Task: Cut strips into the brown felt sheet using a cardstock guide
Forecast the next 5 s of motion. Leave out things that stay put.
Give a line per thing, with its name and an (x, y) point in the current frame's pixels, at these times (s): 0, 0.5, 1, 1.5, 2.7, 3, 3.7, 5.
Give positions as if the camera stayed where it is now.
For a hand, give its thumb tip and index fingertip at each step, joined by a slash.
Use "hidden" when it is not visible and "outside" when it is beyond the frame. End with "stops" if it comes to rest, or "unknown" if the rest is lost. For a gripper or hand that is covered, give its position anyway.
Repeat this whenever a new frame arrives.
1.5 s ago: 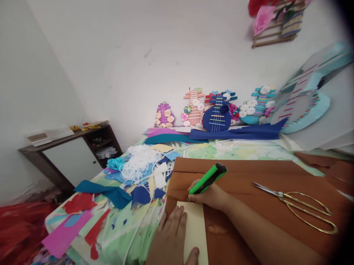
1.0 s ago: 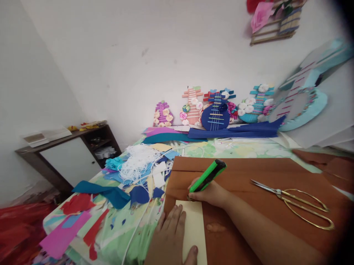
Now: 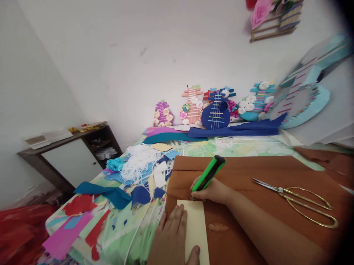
green and black utility knife: (208, 174) (210, 179) (206, 169) (214, 177) (217, 181) (219, 181) (216, 180) (221, 174)
left hand: (190, 250)/(187, 212) (190, 247)/(188, 211) (206, 253)/(196, 213) (210, 255)/(197, 217) (204, 254)/(203, 213) stops
right hand: (194, 196)/(194, 194) (195, 199)/(198, 200) (189, 187)/(192, 185) (194, 192)/(197, 191) (196, 197)/(200, 192) (198, 199)/(200, 193) (198, 200)/(201, 194) (201, 190)/(206, 190)

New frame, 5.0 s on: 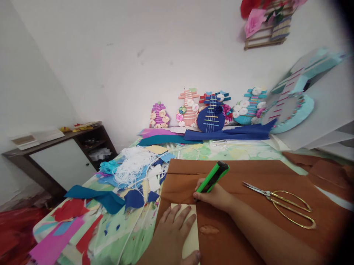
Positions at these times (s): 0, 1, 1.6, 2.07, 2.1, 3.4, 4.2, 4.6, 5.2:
green and black utility knife: (212, 178) (221, 190) (216, 192) (216, 190) (216, 190) (217, 185) (214, 188) (218, 186) (217, 187)
left hand: (194, 257)/(196, 217) (201, 260)/(198, 214) stops
right hand: (193, 195)/(198, 194) (196, 195)/(201, 195) (193, 197)/(200, 198) (192, 199)/(200, 199) (192, 199)/(200, 199) (194, 196)/(204, 198) (192, 200)/(202, 201) stops

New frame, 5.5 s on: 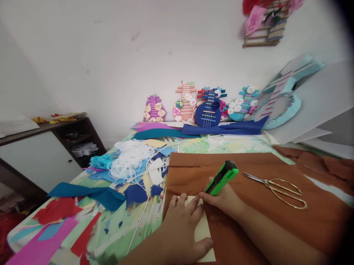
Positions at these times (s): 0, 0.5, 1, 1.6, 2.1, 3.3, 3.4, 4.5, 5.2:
green and black utility knife: (221, 179) (222, 182) (223, 177) (220, 180) (221, 177) (218, 177) (216, 180) (214, 179) (236, 191)
right hand: (200, 193)/(209, 193) (200, 194)/(209, 192) (200, 193)/(209, 194) (200, 197)/(209, 198) (200, 196)/(209, 197) (199, 196)/(209, 202) (199, 202)/(209, 203) (199, 206)/(208, 204) (206, 207)/(214, 207)

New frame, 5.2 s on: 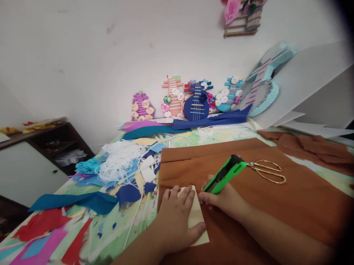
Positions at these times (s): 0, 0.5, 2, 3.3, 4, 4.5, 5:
green and black utility knife: (223, 176) (221, 183) (217, 182) (226, 182) (221, 187) (220, 176) (215, 181)
right hand: (197, 195)/(205, 193) (195, 205)/(205, 196) (195, 208)/(204, 203) (199, 203)/(214, 200) (196, 209)/(208, 204) (198, 197)/(210, 196) (196, 203)/(204, 205)

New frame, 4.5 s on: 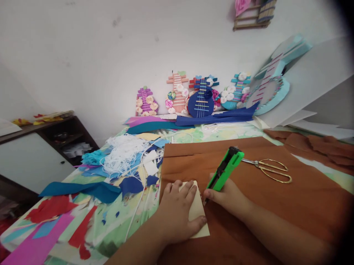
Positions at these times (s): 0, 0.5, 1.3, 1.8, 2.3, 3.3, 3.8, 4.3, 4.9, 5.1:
green and black utility knife: (224, 172) (218, 177) (219, 175) (220, 173) (212, 179) (216, 179) (215, 186) (215, 178) (217, 178) (212, 184)
right hand: (200, 192)/(212, 192) (198, 197)/(206, 200) (199, 194)/(207, 200) (199, 199)/(211, 198) (198, 202)/(202, 201) (200, 205)/(204, 203) (201, 210)/(208, 209) (200, 206)/(201, 200) (201, 207)/(202, 203) (200, 214)/(203, 208)

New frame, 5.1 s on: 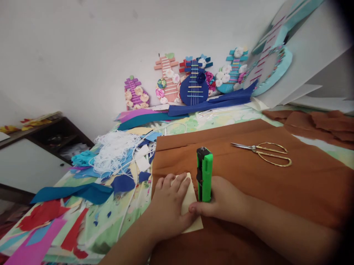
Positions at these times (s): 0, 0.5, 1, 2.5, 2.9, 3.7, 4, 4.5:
green and black utility knife: (205, 175) (205, 171) (203, 173) (209, 173) (212, 176) (207, 178) (208, 180) (217, 169)
right hand: (191, 209)/(196, 201) (191, 207)/(198, 200) (190, 202)/(200, 201) (194, 206)/(205, 208) (196, 206)/(202, 206) (193, 211)/(200, 209) (194, 214)/(201, 211) (198, 190)/(207, 197)

